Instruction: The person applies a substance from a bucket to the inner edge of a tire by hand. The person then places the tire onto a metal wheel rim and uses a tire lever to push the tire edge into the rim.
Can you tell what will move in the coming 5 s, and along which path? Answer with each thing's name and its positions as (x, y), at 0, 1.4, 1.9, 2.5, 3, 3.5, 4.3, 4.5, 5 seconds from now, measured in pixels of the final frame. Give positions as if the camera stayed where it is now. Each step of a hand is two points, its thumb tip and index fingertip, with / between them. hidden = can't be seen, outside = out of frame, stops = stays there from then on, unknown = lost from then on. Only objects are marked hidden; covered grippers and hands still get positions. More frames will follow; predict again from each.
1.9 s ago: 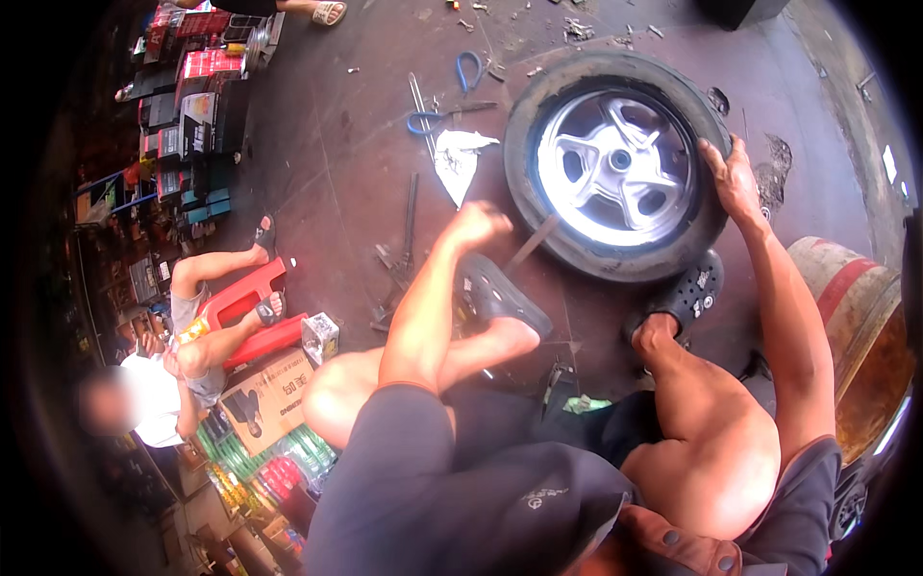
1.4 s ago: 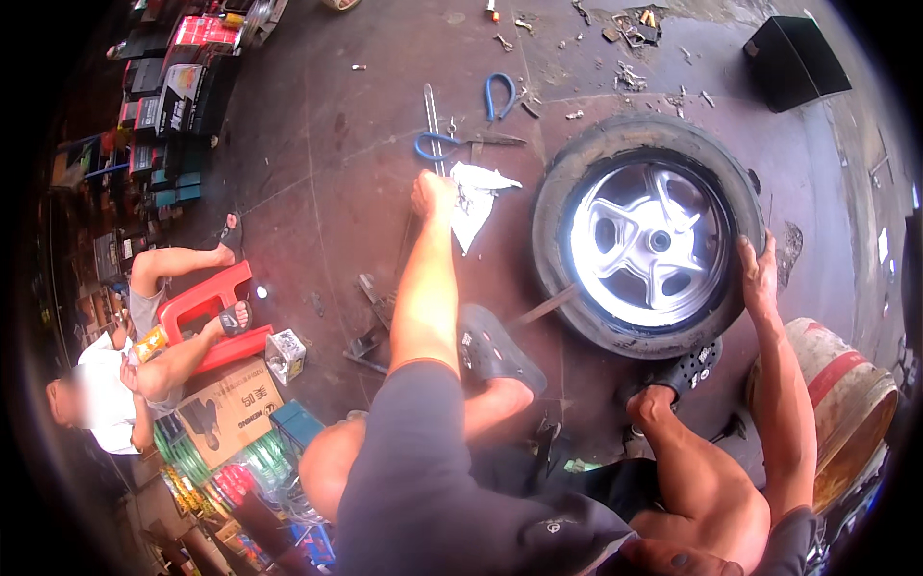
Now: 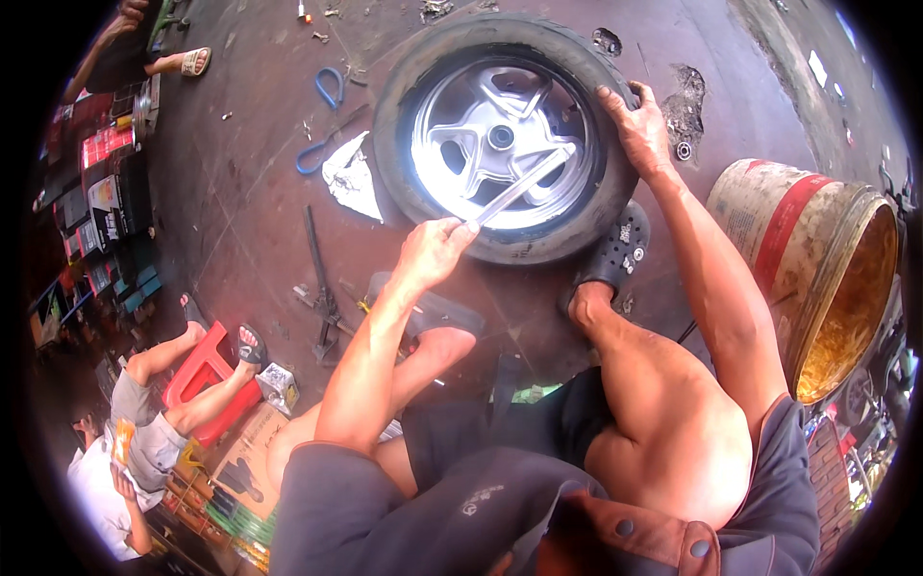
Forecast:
long silver tire lever: (513, 190) (652, 198) (685, 196) (614, 231) (247, 155) (412, 202) (392, 197) (423, 221) (520, 164)
left hand: (473, 221)/(459, 240) (705, 241)/(698, 259) (733, 192)/(711, 191) (557, 344)/(584, 309) (363, 190)/(289, 157) (445, 173)/(437, 162) (337, 234)/(345, 220) (384, 273)/(385, 261) (485, 217)/(483, 220)

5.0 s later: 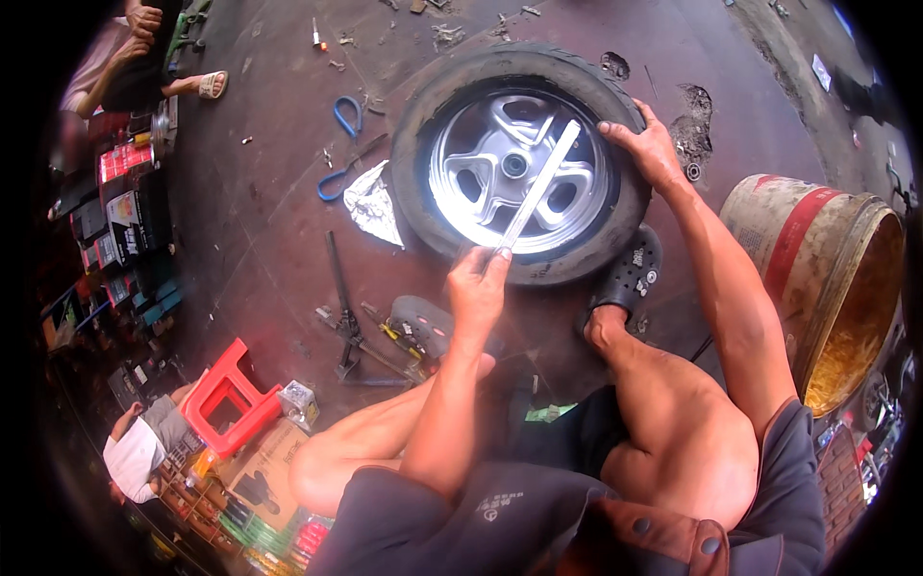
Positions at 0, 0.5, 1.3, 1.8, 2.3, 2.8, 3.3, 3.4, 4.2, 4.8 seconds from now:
long silver tire lever: (534, 197) (530, 187) (572, 102) (603, 41) (450, 159) (476, 154) (503, 101) (502, 105) (512, 133) (551, 23)
left hand: (502, 246)/(501, 248) (500, 218)/(500, 220) (644, 96)/(622, 96) outside (391, 207)/(409, 194) (465, 194)/(461, 186) (513, 102)/(523, 118) (505, 124)/(511, 125) (491, 134)/(498, 106) outside

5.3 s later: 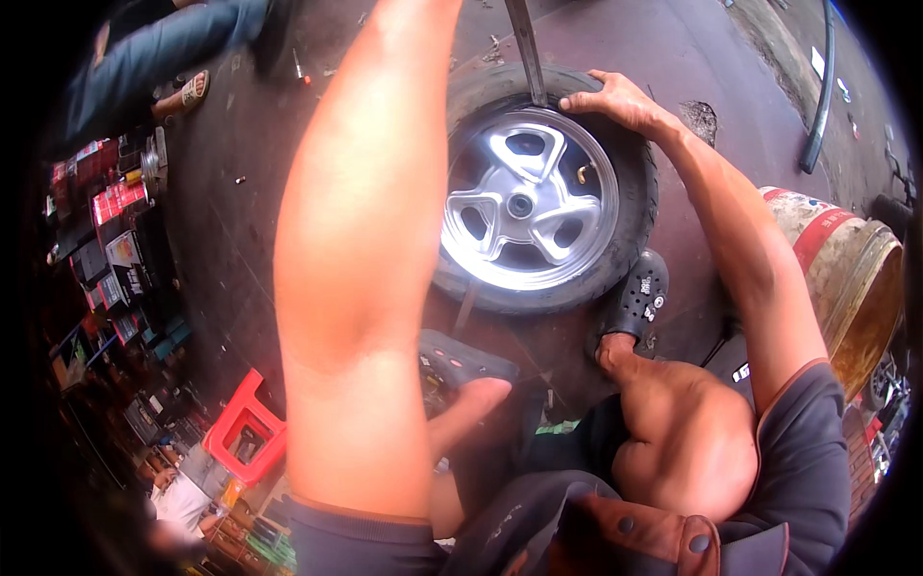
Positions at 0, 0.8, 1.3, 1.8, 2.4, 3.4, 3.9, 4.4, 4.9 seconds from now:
long silver tire lever: (524, 37) (519, 207) (483, 214) (484, 220) (439, 189) (441, 241) (431, 238) (424, 252) (426, 225)
left hand: outside (505, 265)/(498, 246) (501, 262)/(497, 259) (508, 280)/(497, 259) (408, 212)/(420, 191) (418, 262)/(432, 243) (399, 275)/(413, 254) (399, 282)/(413, 262) (402, 282)/(411, 262)
right hand: (570, 107)/(582, 81) (571, 96)/(589, 76) (566, 98)/(593, 73) (566, 97)/(590, 74) (570, 102)/(598, 70) (568, 112)/(594, 81) (557, 100)/(584, 66) (553, 104)/(582, 69) (528, 98)/(544, 52)

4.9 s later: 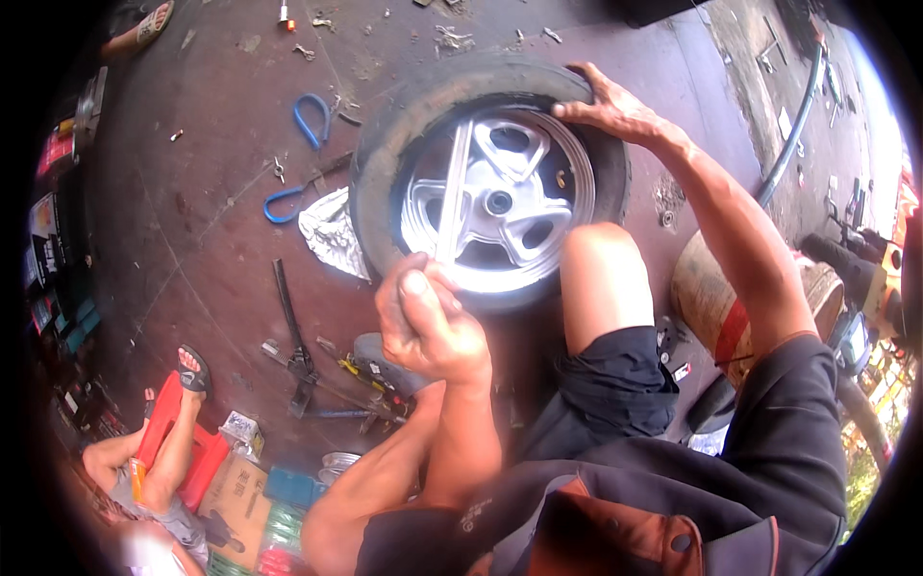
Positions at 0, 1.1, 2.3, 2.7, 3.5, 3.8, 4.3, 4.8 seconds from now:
long silver tire lever: (451, 206) (451, 198) hidden hidden (497, 45) (497, 38) (494, 36) (487, 43)
left hand: (416, 271)/(424, 248) (438, 243)/(420, 222) (529, 54)/(526, 54) outside outside outside outside outside
right hand: (547, 98)/(558, 58) (529, 91)/(545, 58) (522, 86)/(534, 53) (525, 85)/(546, 49) (517, 87)/(538, 52) (520, 85)/(541, 50) (522, 85)/(536, 58) (523, 85)/(534, 62)

